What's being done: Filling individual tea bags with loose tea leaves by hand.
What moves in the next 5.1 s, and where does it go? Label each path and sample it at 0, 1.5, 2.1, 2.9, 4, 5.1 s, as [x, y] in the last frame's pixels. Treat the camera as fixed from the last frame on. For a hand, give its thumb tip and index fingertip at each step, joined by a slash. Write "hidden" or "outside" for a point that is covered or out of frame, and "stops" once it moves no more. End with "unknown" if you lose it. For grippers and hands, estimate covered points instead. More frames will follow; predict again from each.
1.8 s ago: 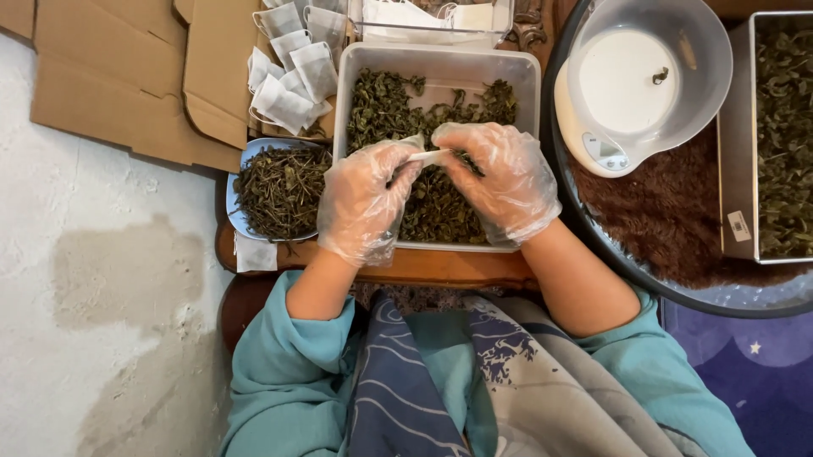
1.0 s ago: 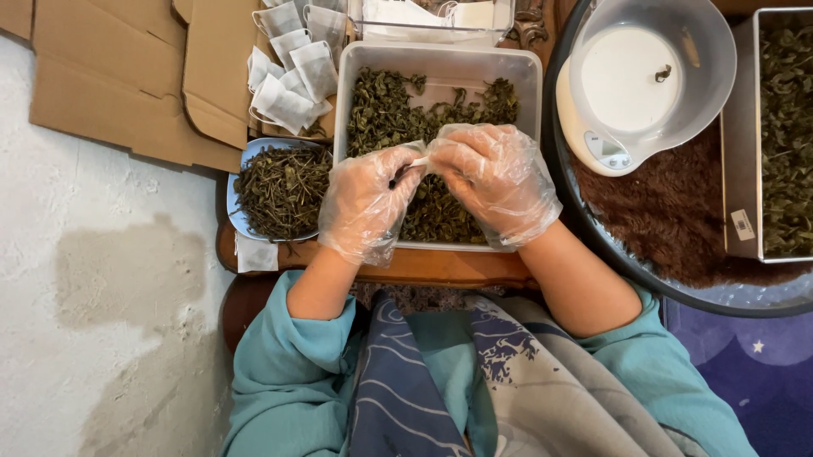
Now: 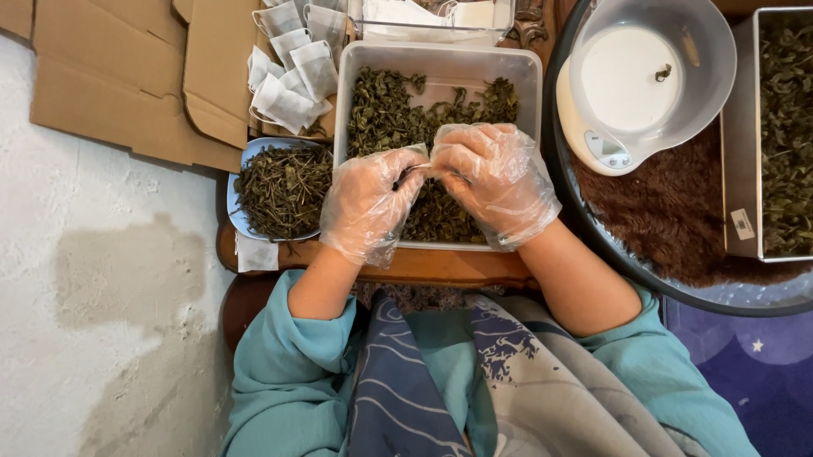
white tea bag: [423, 166] [415, 141] [413, 146] [417, 148] [428, 138] [419, 153]
right hand: [431, 160]/[433, 161] [428, 159]/[429, 152] [420, 172]/[423, 154] [427, 166]/[428, 158] [436, 166]/[429, 164] [431, 179]/[436, 172]

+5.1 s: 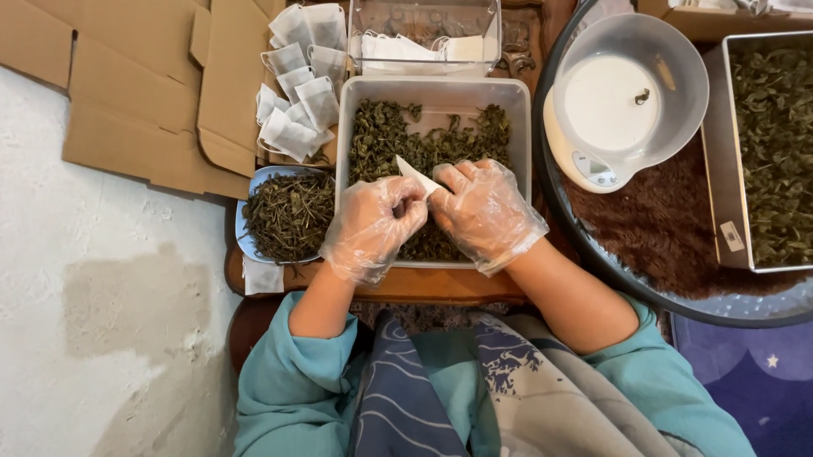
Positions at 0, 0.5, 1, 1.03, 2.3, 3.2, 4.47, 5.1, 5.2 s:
white tea bag: [417, 178] [432, 183] [430, 191] [430, 191] [424, 190] [401, 180] [400, 183] [405, 187] [406, 188]
left hand: [426, 202]/[424, 204] [436, 209]/[436, 157] [427, 214]/[439, 169] [429, 213]/[438, 169] [422, 205]/[432, 174] [413, 184]/[409, 167] [413, 186]/[409, 169] [414, 188]/[414, 175] [414, 189]/[414, 175]
right hand: [429, 202]/[433, 195] [424, 195]/[429, 184] [412, 217]/[421, 193] [412, 219]/[421, 195] [415, 217]/[434, 203] [446, 211]/[445, 188] [447, 208]/[452, 200] [427, 202]/[432, 191] [430, 203]/[434, 194]

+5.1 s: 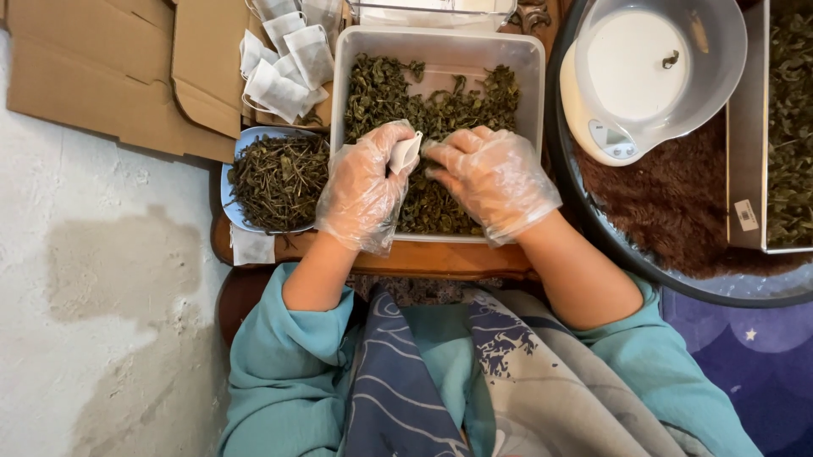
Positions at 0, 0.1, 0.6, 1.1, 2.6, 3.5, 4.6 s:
white tea bag: [405, 152] [406, 154] [408, 154] [421, 161] [437, 152] [424, 155] [420, 150]
left hand: [415, 155]/[415, 140] [415, 156]/[415, 140] [415, 157]/[416, 141] [421, 162]/[427, 145] [429, 159]/[433, 126] [417, 153]/[422, 144] [412, 153]/[417, 142]
right hand: [428, 170]/[433, 158] [431, 171]/[435, 161] [440, 150]/[439, 148] [429, 162]/[425, 157] [429, 179]/[424, 159] [461, 157]/[448, 155] [452, 137]/[444, 133]

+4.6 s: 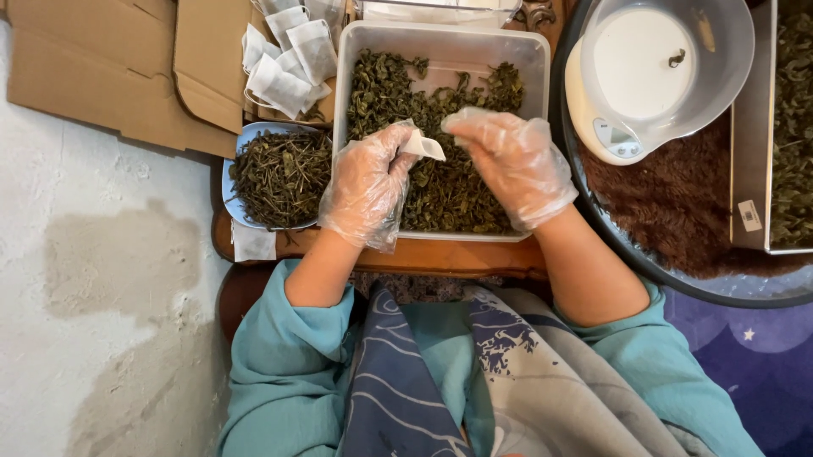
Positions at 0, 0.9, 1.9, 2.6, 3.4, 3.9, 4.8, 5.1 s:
left hand: [416, 150]/[421, 140] [422, 153]/[420, 141] [421, 142]/[423, 132] [435, 165]/[435, 126] [420, 150]/[420, 132] [420, 149]/[420, 131] [428, 159]/[427, 143] [429, 159]/[430, 143]
right hand: [457, 135]/[449, 131] [442, 149]/[438, 141] [442, 152]/[440, 145] [458, 153]/[444, 153] [448, 167]/[452, 157] [457, 154]/[456, 152] [448, 146]/[444, 136] [445, 142]/[446, 124]

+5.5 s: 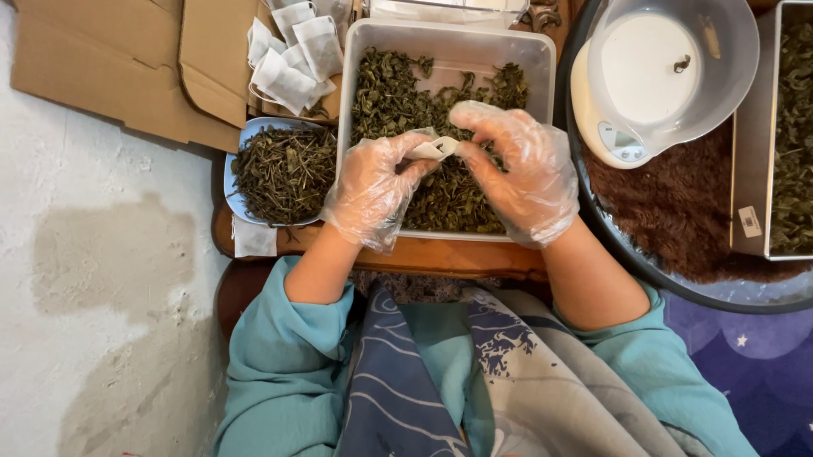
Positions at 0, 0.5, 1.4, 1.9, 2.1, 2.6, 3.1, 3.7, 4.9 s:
white tea bag: [434, 150] [433, 148] [441, 152] [440, 150] [446, 156] [448, 157] [443, 161] [430, 133] [429, 131]
left hand: [435, 157]/[437, 142] [448, 165]/[449, 135] [453, 172]/[449, 131] [449, 159]/[442, 125] [436, 152]/[437, 143] [452, 169]/[451, 150] [441, 165]/[445, 143] [424, 144]/[420, 125] [423, 142]/[419, 126]
right hand: [452, 145]/[450, 122] [452, 151]/[446, 149] [464, 161]/[453, 157] [458, 161]/[447, 153] [458, 162]/[451, 160] [463, 163]/[471, 171] [447, 169]/[463, 175] [467, 160]/[465, 158] [465, 156]/[457, 151]

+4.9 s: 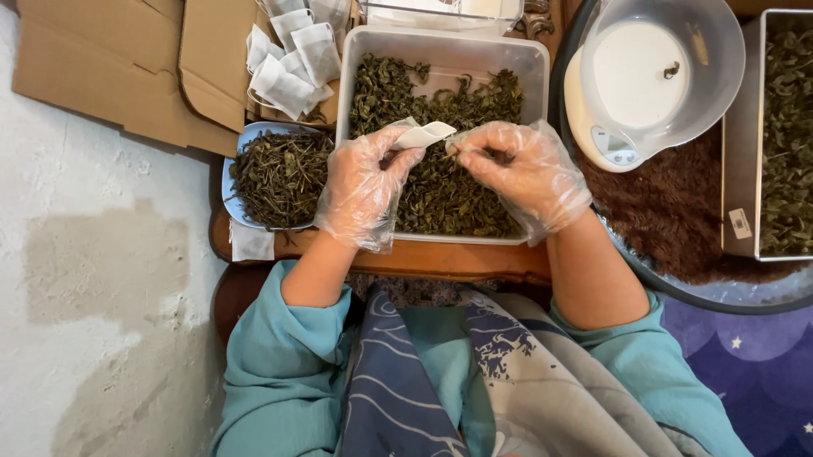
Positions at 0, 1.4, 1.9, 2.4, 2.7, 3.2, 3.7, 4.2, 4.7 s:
white tea bag: [426, 135] [428, 141] [429, 149] [432, 150] [433, 152] [431, 153] [432, 152] [435, 157] [429, 152]
left hand: [420, 146]/[416, 130] [423, 147]/[420, 134] [431, 159]/[429, 140] [435, 160]/[431, 140] [436, 160]/[433, 142] [438, 159]/[434, 141] [439, 158]/[437, 142] [444, 164]/[445, 143] [433, 157]/[434, 139]
right hand: [461, 159]/[454, 155] [465, 158]/[458, 159] [462, 151]/[457, 138] [463, 145]/[457, 133] [474, 142]/[459, 136] [453, 152]/[457, 144] [438, 169]/[442, 153] [444, 164]/[446, 157] [451, 156]/[446, 149]

